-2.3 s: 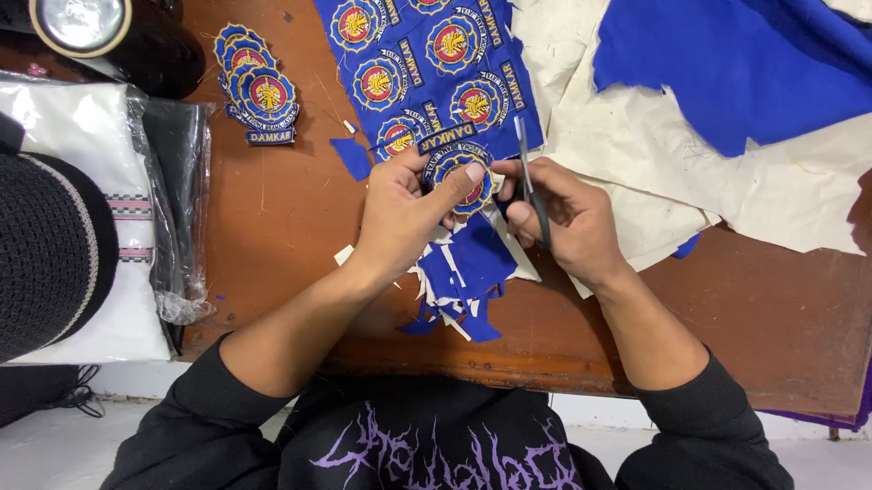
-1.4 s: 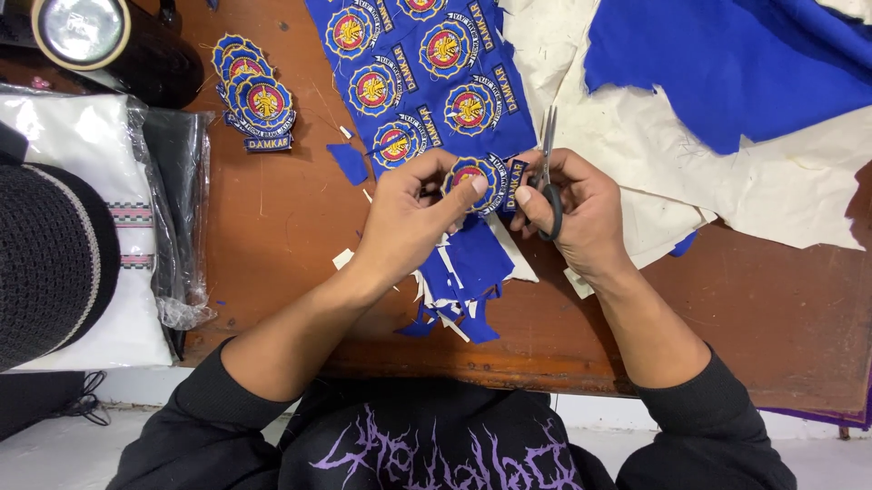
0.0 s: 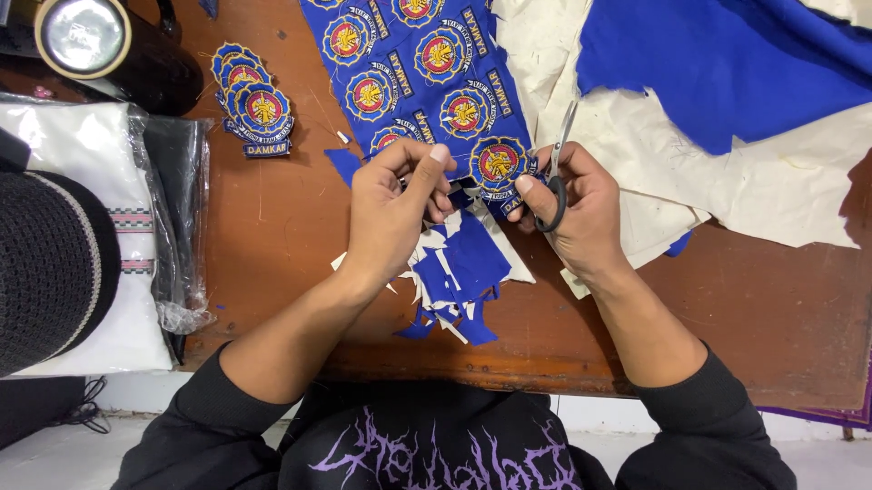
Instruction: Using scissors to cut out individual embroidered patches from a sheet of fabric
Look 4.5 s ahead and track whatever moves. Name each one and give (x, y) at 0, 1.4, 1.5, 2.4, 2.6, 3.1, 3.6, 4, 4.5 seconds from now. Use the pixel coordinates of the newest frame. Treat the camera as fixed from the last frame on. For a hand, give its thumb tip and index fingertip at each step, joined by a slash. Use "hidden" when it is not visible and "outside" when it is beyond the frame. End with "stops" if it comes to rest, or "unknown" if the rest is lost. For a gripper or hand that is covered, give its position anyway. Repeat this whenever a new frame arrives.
black-handled scissors: (556, 169) (545, 188) (560, 176) (550, 176) (550, 175) (560, 171) (543, 182) (536, 179) (552, 175)
cut-out embroidered DAMKAR patch: (501, 170) (500, 205) (506, 192) (500, 186) (499, 185) (504, 181) (493, 185) (467, 181) (501, 221)
left hand: (441, 150)/(454, 164) (479, 189)/(498, 158) (454, 170)/(475, 148) (483, 197)/(487, 195) (485, 199)/(491, 199) (450, 166)/(465, 178) (471, 172)/(477, 178) (453, 164)/(455, 167) (496, 219)/(499, 192)
right hand: (519, 177)/(529, 171) (513, 205)/(518, 191) (526, 190)/(531, 177) (516, 191)/(526, 179) (516, 188)/(526, 176) (524, 181)/(533, 169) (509, 194)/(519, 182) (501, 194)/(509, 166) (515, 188)/(522, 173)

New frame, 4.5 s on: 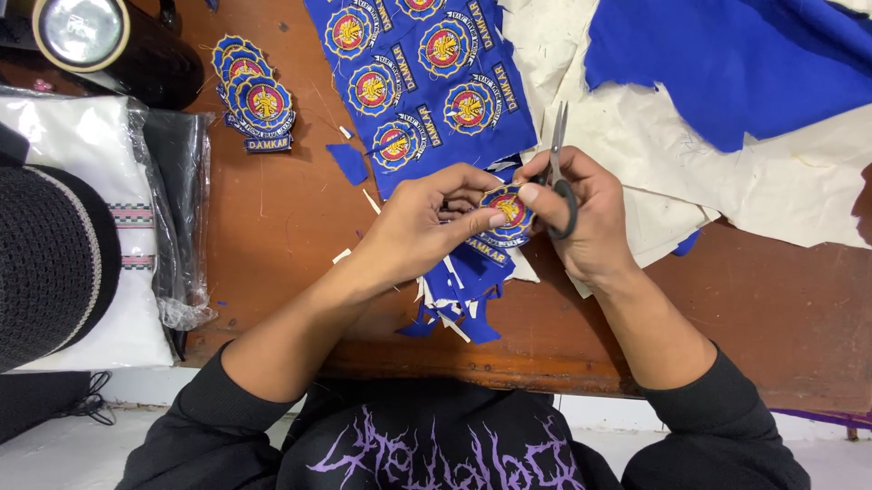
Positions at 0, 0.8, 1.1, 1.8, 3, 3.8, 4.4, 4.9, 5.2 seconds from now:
black-handled scissors: (557, 173) (579, 165) (559, 167) (539, 185) (513, 215) (527, 187) (536, 120) (539, 44) (603, 98)
cut-out embroidered DAMKAR patch: (504, 219) (515, 197) (508, 174) (267, 73) (257, 92) stops
blue fabric sheet of embroidered patches: (422, 79) (422, 79) (422, 79) (422, 79) (422, 79) (422, 79) (407, 86) (421, 106) (441, 117)
left hand: (499, 217)/(503, 189) (488, 209)/(495, 187) (486, 196)/(484, 176) (243, 92)/(240, 88) (511, 277)/(510, 194) (412, 150)/(404, 129) (425, 181)/(413, 177) (379, 132)/(402, 177) (425, 156)/(468, 184)
right hand: (519, 186)/(527, 170) (536, 166)/(550, 156) (521, 181)/(531, 167) (501, 198)/(511, 179) (477, 244)/(494, 189) (504, 207)/(513, 167) (505, 128)/(527, 114) (508, 41)/(542, 48) (543, 90)/(578, 80)

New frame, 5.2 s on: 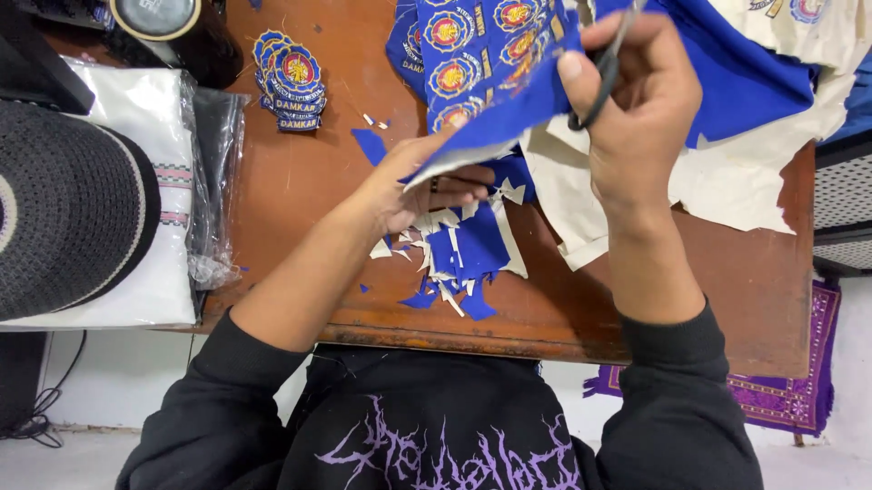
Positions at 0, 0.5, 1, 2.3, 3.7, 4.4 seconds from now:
black-handled scissors: (609, 60) (573, 142) (546, 155) (567, 131) (517, 226) (536, 179)
blue fabric sheet of embroidered patches: (488, 75) (464, 86) (458, 67) (440, 72) (508, 124) (549, 114)
left hand: (461, 119)/(486, 155) (436, 105)/(422, 101) (406, 88)/(407, 98) (406, 119)/(381, 70) (431, 59)/(429, 23) (432, 118)/(443, 113)
right hand: (566, 54)/(592, 48) (565, 144)/(564, 136) (534, 168)/(529, 155) (540, 142)/(558, 157) (518, 265)/(507, 222) (520, 197)/(540, 179)

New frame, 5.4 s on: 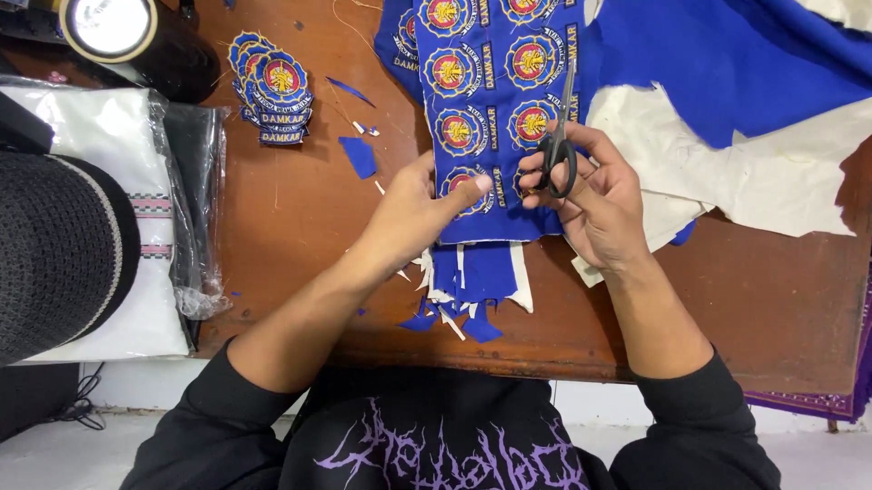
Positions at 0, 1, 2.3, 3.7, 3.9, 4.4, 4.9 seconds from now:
black-handled scissors: (560, 136) (486, 254) (496, 225) (503, 224) (501, 224) (494, 236) (495, 232)
blue fabric sheet of embroidered patches: (499, 109) (474, 99) (464, 102) (463, 99) (462, 99) (457, 109) (459, 110)
left hand: (489, 174)/(474, 165) (465, 140)/(446, 122) (428, 115)/(448, 119) (485, 173)/(468, 164) (480, 173)/(464, 164) (467, 156)/(448, 152) (478, 172)/(457, 154)
right hand: (554, 169)/(554, 131) (510, 277)/(457, 252) (504, 251)/(475, 225) (500, 239)/(489, 226) (496, 243)/(490, 227) (484, 254)/(483, 235) (488, 250)/(484, 234)

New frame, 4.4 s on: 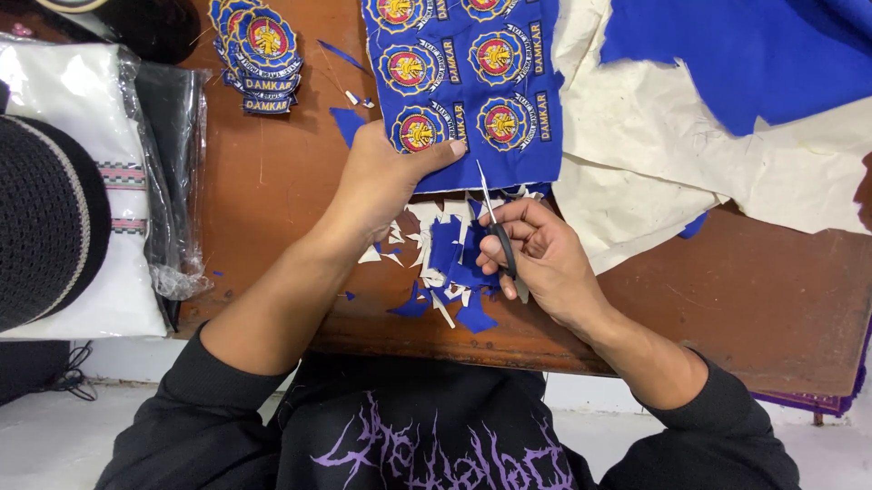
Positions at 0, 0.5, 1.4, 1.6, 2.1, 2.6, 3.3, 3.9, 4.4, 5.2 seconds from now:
left hand: (470, 134)/(449, 130) (481, 153)/(459, 132) (489, 154)/(465, 133) (491, 157)/(467, 136) (490, 160)/(468, 140) (487, 160)/(468, 140) (489, 147)/(470, 138) (494, 148)/(471, 133) (493, 140)/(468, 129) (495, 146)/(469, 137)
right hand: (483, 242)/(484, 222) (488, 238)/(484, 221) (491, 234)/(485, 218) (493, 232)/(487, 216) stops

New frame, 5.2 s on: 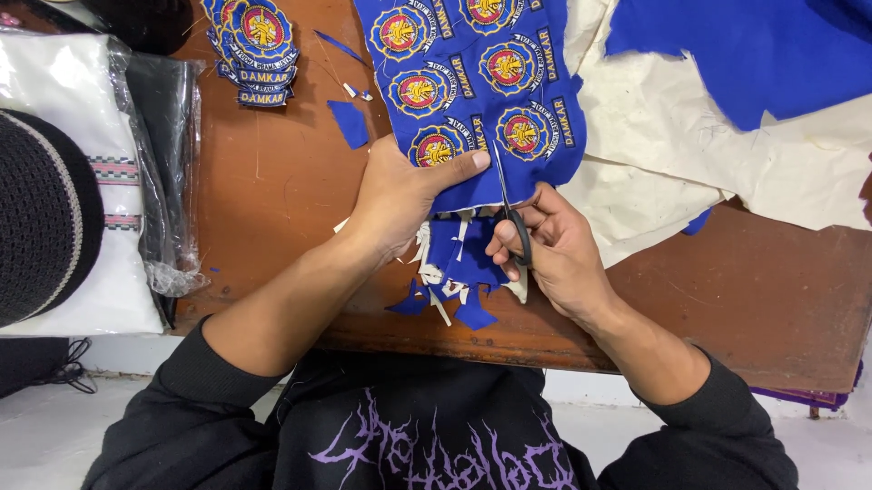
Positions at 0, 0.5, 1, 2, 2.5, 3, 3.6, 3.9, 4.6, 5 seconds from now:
blue fabric sheet of embroidered patches: (471, 88) (464, 95) (466, 97) (465, 93) (467, 98) (467, 97) (472, 104) stops
left hand: (498, 142)/(471, 132) (485, 123)/(460, 111) (491, 136)/(466, 120) (497, 133)/(469, 124) (505, 135)/(476, 121) (502, 138)/(477, 123) (500, 147)/(479, 132) (506, 146)/(481, 130) (490, 129)/(466, 122) (495, 139)/(471, 126)

